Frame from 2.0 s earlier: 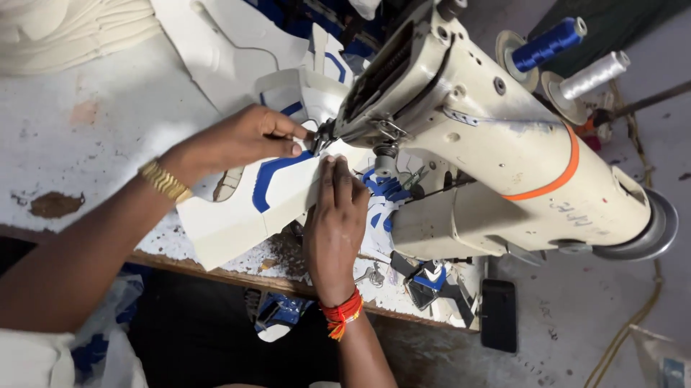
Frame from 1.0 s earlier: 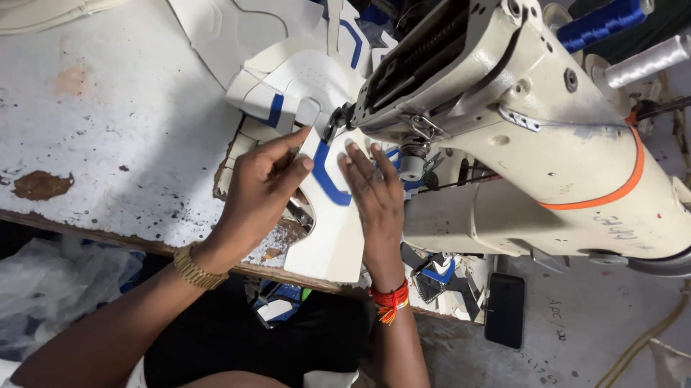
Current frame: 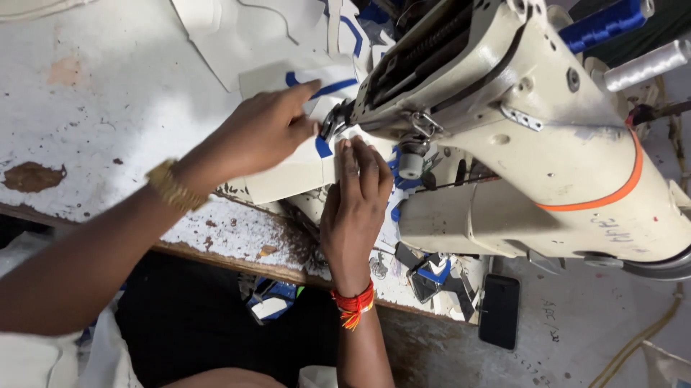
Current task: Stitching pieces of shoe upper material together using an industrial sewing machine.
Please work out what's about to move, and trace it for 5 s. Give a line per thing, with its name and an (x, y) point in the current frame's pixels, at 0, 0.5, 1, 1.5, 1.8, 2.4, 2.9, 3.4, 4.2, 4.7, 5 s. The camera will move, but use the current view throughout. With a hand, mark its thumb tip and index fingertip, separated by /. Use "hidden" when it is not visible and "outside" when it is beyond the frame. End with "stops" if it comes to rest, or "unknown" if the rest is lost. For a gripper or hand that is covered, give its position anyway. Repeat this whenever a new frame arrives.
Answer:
white shoe upper with blue stripes: (308, 135) (306, 129) (328, 116) (325, 98) stops
white shoe upper with blue stripes: hidden hidden hidden outside outside outside (161, 232) (187, 198) (198, 207) (199, 226) (193, 220)
blue angled trim strip: hidden hidden hidden hidden hidden hidden hidden hidden hidden (306, 252) (271, 212)
left hand: (316, 124)/(320, 93) (318, 129)/(317, 96) (332, 106)/(345, 97) outside outside outside (102, 259)/(97, 245) (164, 232)/(163, 219) (165, 226)/(167, 215) (163, 247)/(158, 225) (164, 247)/(157, 231)
right hand: (344, 185)/(344, 136) (348, 180)/(348, 135) (334, 183)/(352, 136) (324, 235)/(343, 206) (327, 236)/(338, 217) (255, 252)/(255, 221) (213, 231)/(207, 222) (350, 253)/(345, 245) (386, 230)/(393, 224) (321, 256)/(320, 236) (279, 229)/(277, 216)

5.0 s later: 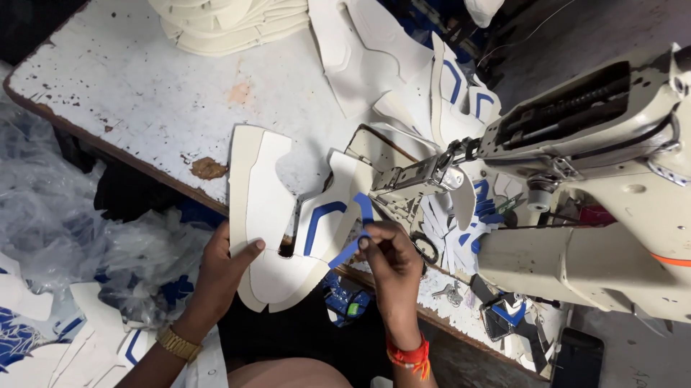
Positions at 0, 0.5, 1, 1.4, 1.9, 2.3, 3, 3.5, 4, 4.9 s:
white shoe upper with blue stripes: (289, 224) (288, 221) (284, 216) (283, 216) (285, 216) (286, 219) (303, 233) (304, 232) (309, 228) (334, 265)
blue angled trim strip: (358, 228) (313, 207) (300, 192) (269, 199) (268, 200) (275, 203) (298, 221) (299, 215) (302, 212) (354, 256)
left hand: (262, 243)/(256, 228) (263, 240)/(257, 223) (259, 236)/(257, 220) (258, 230)/(259, 216) (268, 237)/(260, 214) (270, 241)/(263, 218) (285, 259)/(272, 222) (289, 252)/(297, 242) (293, 251)/(299, 242) (314, 277)/(330, 269)
right hand: (363, 244)/(363, 233) (322, 219)/(321, 204) (309, 203)/(305, 190) (278, 210)/(274, 195) (276, 210)/(271, 195) (307, 201)/(307, 179) (300, 211)/(309, 185) (300, 208)/(293, 193) (304, 209)/(297, 192) (361, 254)/(367, 224)

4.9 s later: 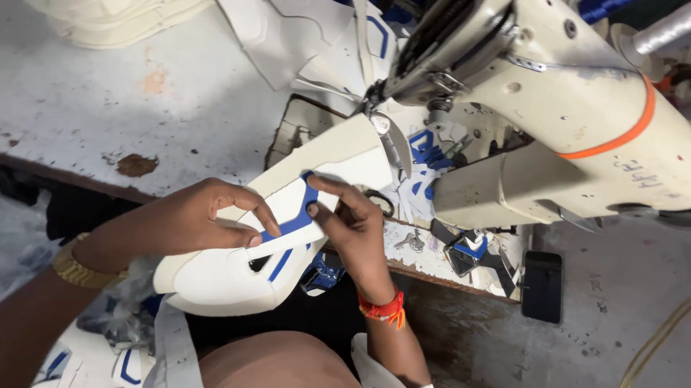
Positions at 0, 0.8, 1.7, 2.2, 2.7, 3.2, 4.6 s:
white shoe upper with blue stripes: (275, 226) (299, 183) (303, 170) (325, 167) (341, 171) (352, 163) (365, 138)
blue angled trim strip: (300, 216) (333, 172) (342, 144) (358, 131) (363, 118) (355, 115) (356, 87)
left hand: (261, 243)/(278, 233) (294, 172)/(313, 173) (308, 152)/(321, 147) (327, 151)/(340, 142) (337, 156)/(348, 142) (345, 157)/(353, 140) (352, 124)/(349, 113)
right hand: (308, 213)/(308, 183) (347, 175)/(354, 157) (363, 156)/(363, 132) (358, 163)/(370, 133) (385, 165)/(373, 127) (416, 210)/(401, 188) (404, 155)/(418, 146)

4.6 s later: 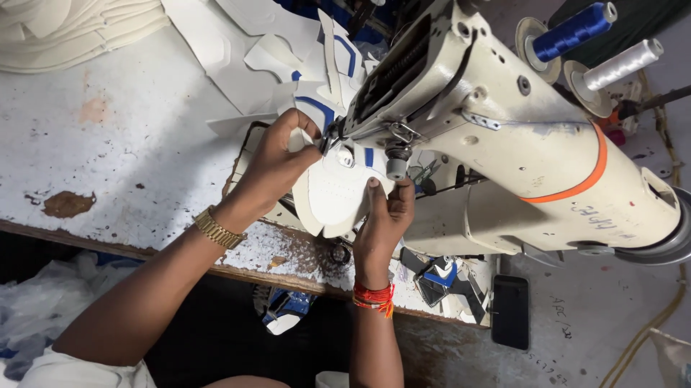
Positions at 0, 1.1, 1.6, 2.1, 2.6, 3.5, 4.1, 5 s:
white shoe upper with blue stripes: (283, 65) (229, 82) (233, 67) hidden hidden hidden hidden hidden
white shoe upper with blue stripes: (333, 167) (332, 147) (332, 147) (332, 147) (298, 177) (316, 188) (320, 174) (311, 164)
blue angled trim strip: (322, 116) (316, 122) (316, 122) (316, 122) (278, 167) (309, 190) (320, 176) (327, 162)
black-handled scissors: hidden (287, 228) (268, 211) (295, 237) stops
plain white shoe upper: (232, 43) (232, 43) outside hidden hidden hidden hidden hidden
white shoe upper with blue stripes: (340, 56) (340, 56) (289, 65) hidden hidden hidden hidden hidden
left hand: (319, 152)/(316, 141) (261, 132)/(256, 124) (259, 103)/(254, 88) (301, 46)/(319, 34) (319, 153)/(323, 141) (304, 182)/(309, 152) (308, 162)/(310, 135) (320, 127)/(333, 116)
right hand: (375, 181)/(389, 171) (283, 248)/(296, 216) (269, 236)/(280, 199) (320, 281)/(317, 248) (343, 214)/(350, 172) (337, 214)/(329, 179) (339, 189)/(334, 156) (346, 191)/(347, 146)

